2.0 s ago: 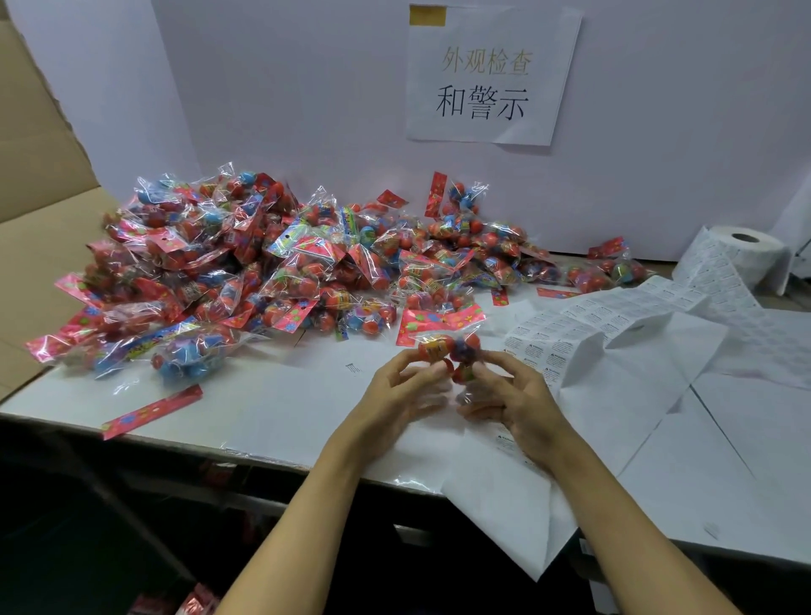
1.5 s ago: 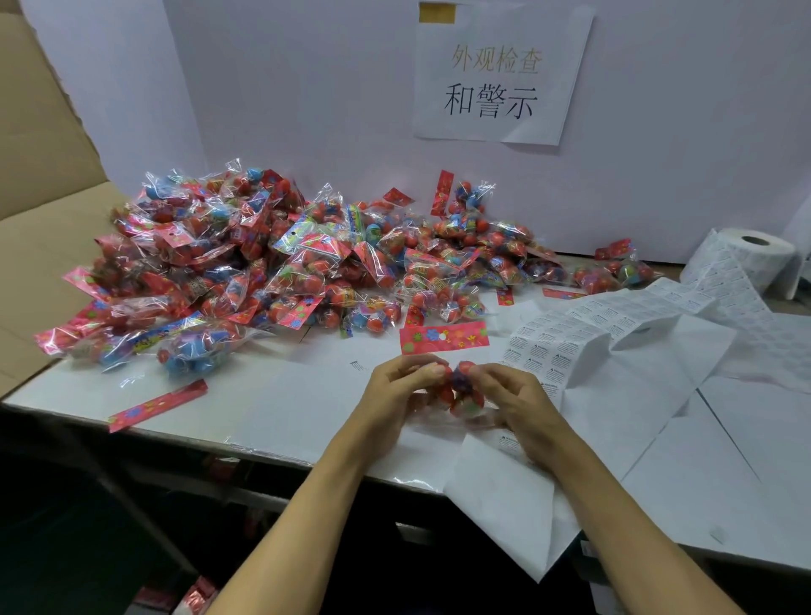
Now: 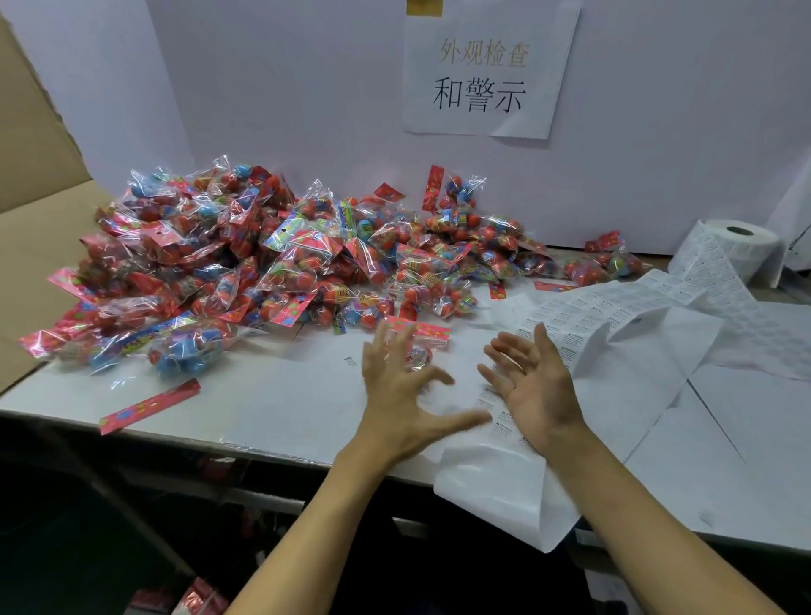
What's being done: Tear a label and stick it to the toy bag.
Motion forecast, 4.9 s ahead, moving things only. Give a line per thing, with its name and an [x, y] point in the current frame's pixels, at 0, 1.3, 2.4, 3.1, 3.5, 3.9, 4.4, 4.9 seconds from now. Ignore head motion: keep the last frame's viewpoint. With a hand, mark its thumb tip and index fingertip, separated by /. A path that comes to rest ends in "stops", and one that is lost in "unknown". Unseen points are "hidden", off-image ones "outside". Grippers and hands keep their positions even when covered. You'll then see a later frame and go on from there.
long white strip of label stickers: [577, 316] [556, 315] [560, 318] [556, 320] [560, 317] [564, 312] stops
small white label sticker: hidden hidden hidden hidden [473, 388] [493, 366] [451, 371] [516, 304]
left hand: [488, 424]/[457, 390] [441, 379]/[442, 373] [455, 386]/[433, 392] [455, 395]/[432, 368] [453, 399]/[440, 372] [452, 370]/[460, 378] [443, 364]/[456, 371] [417, 372]/[418, 344]
right hand: [539, 326]/[498, 336] [482, 411]/[474, 387] [470, 389]/[476, 359] [465, 403]/[465, 396] [483, 392]/[485, 395] [495, 365]/[498, 368] [445, 381]/[452, 373] [478, 352]/[512, 308]

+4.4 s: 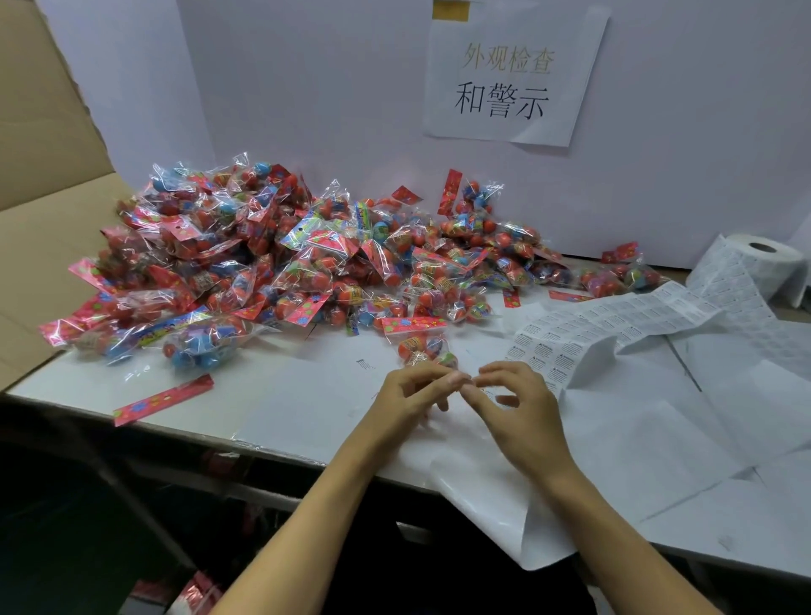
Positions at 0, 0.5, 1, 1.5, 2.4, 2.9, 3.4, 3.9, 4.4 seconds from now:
clear bag of red, orange and green toys with red header: [422, 346] [432, 357] [450, 368] [448, 378] [442, 352] [443, 355] [438, 356] stops
small white label sticker: [466, 379] [535, 314] [519, 323] [511, 321] [482, 375] [467, 387] [463, 389] stops
left hand: [459, 372]/[471, 379] [430, 378]/[432, 350] [445, 356]/[429, 350] [443, 360]/[445, 360] [448, 374]/[444, 350] [453, 387]/[449, 351] [465, 389]/[445, 352] [467, 389]/[445, 354] [458, 378]/[443, 351]
right hand: [459, 388]/[467, 381] [494, 360]/[530, 318] [467, 376]/[513, 330] [460, 364]/[503, 327] [488, 381]/[487, 390] [470, 384]/[480, 395] [468, 384]/[480, 399] [462, 384]/[478, 401] [463, 375]/[471, 379]

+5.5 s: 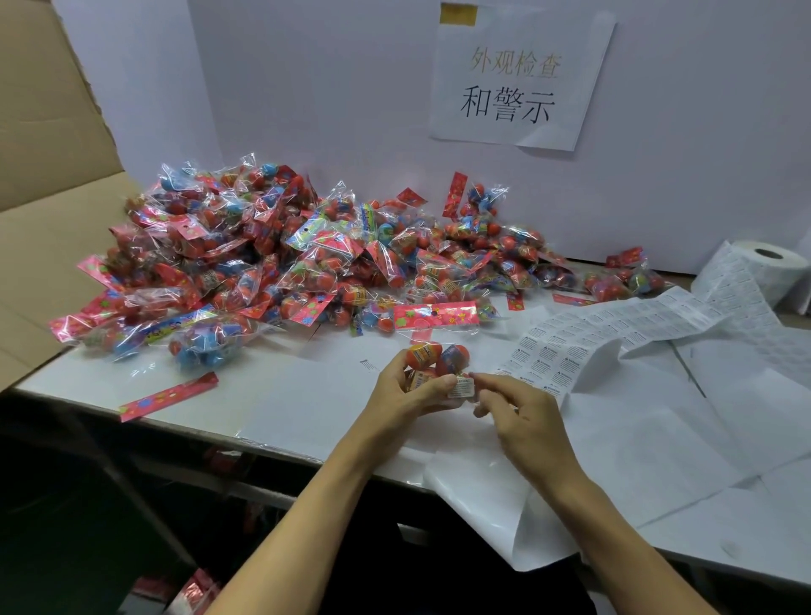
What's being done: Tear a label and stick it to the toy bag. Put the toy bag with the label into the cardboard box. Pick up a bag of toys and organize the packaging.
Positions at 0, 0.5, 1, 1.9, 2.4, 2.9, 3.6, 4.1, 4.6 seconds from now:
clear bag of red, orange and green toys with red header: [437, 358] [446, 359] [465, 387] [507, 383] [755, 514] hidden hidden hidden hidden
clear bag of red, blue and purple toys with red header: [381, 318] [381, 318] [381, 318] [429, 359] [462, 370] [497, 381] [433, 352] [462, 371] [470, 390]
small white label sticker: [461, 388] [465, 391] [479, 422] [521, 422] outside hidden hidden hidden hidden
left hand: [459, 377]/[444, 351] [449, 396]/[453, 359] [443, 370]/[439, 359] [432, 380]/[451, 374] unknown
right hand: [482, 387]/[462, 377] [475, 373]/[471, 379] [478, 397]/[481, 402] [523, 393]/[535, 372] outside/[808, 499] outside/[808, 438] [454, 362]/[449, 354] [481, 354]/[464, 362] [475, 369]/[464, 374]

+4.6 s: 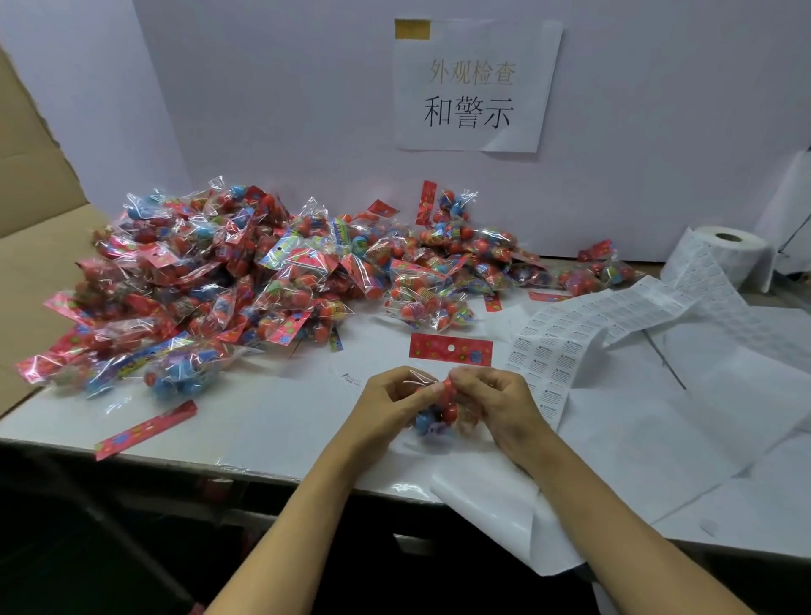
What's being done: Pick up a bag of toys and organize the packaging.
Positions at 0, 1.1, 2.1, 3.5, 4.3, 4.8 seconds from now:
clear bag of red, blue and purple toys with red header: [446, 396] [438, 384] [436, 366] [440, 349] [432, 375] [435, 378]
left hand: [442, 383]/[441, 387] [420, 369]/[431, 369] [416, 359]/[431, 363] [439, 385]/[439, 366] [422, 367]/[412, 356] [413, 366]/[418, 367]
right hand: [452, 374]/[443, 379] [453, 366]/[446, 363] [457, 375]/[459, 355] [449, 384]/[457, 357] [456, 370]/[454, 357] [455, 367]/[449, 368]

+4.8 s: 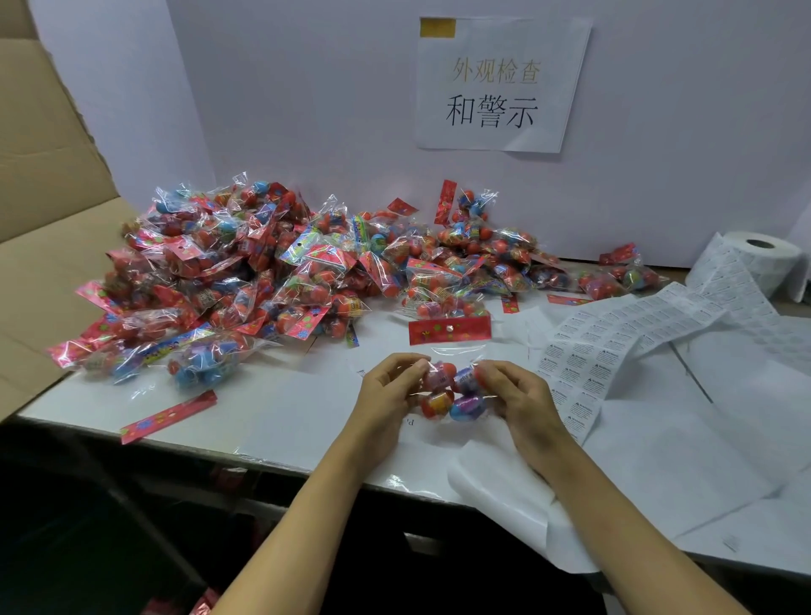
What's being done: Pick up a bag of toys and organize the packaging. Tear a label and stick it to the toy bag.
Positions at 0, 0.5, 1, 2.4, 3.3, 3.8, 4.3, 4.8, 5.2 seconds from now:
clear bag of red, blue and purple toys with red header: [451, 378] [453, 396] [450, 365] [418, 354] stops
long white strip of label stickers: [608, 322] [608, 322] [608, 322] [554, 324] [529, 314] [540, 317] stops
left hand: [429, 365]/[434, 366] [440, 370]/[446, 386] [441, 368]/[404, 334] [443, 385]/[407, 350] [445, 387]/[435, 361] [451, 401]/[440, 374] [454, 407]/[452, 379] stops
right hand: [471, 368]/[466, 368] [471, 373]/[461, 386] [503, 351]/[492, 353] [467, 404]/[467, 392] [458, 418]/[459, 393] [456, 421]/[463, 403] [464, 419]/[468, 424] [458, 421]/[464, 424] [463, 420]/[471, 421]

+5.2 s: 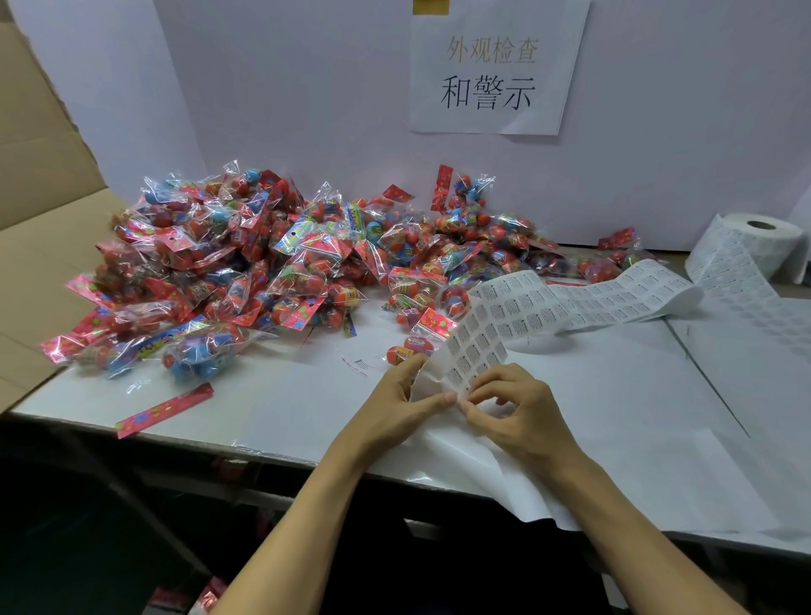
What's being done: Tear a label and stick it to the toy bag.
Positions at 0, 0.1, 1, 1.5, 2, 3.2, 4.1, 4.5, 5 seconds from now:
long white strip of label stickers: [541, 301] [541, 301] [546, 303] [544, 303] [544, 302] [531, 296] [548, 316] [562, 313] [562, 313]
small white label sticker: hidden hidden hidden hidden [474, 386] [535, 348] [655, 269] [461, 343] [445, 365]
left hand: [456, 392]/[455, 364] [457, 391]/[455, 366] [456, 395]/[455, 372] [456, 396]/[442, 350] [455, 394]/[438, 351] [462, 391]/[453, 365] [490, 428]/[477, 413] [423, 348]/[448, 360] [440, 362]/[452, 369]
right hand: [462, 407]/[470, 408] [463, 405]/[474, 404] [466, 412]/[469, 415] [461, 404]/[470, 402] [471, 393]/[476, 397] [547, 352]/[539, 354] [653, 272]/[646, 280] [462, 349]/[463, 356] [447, 370]/[451, 361]

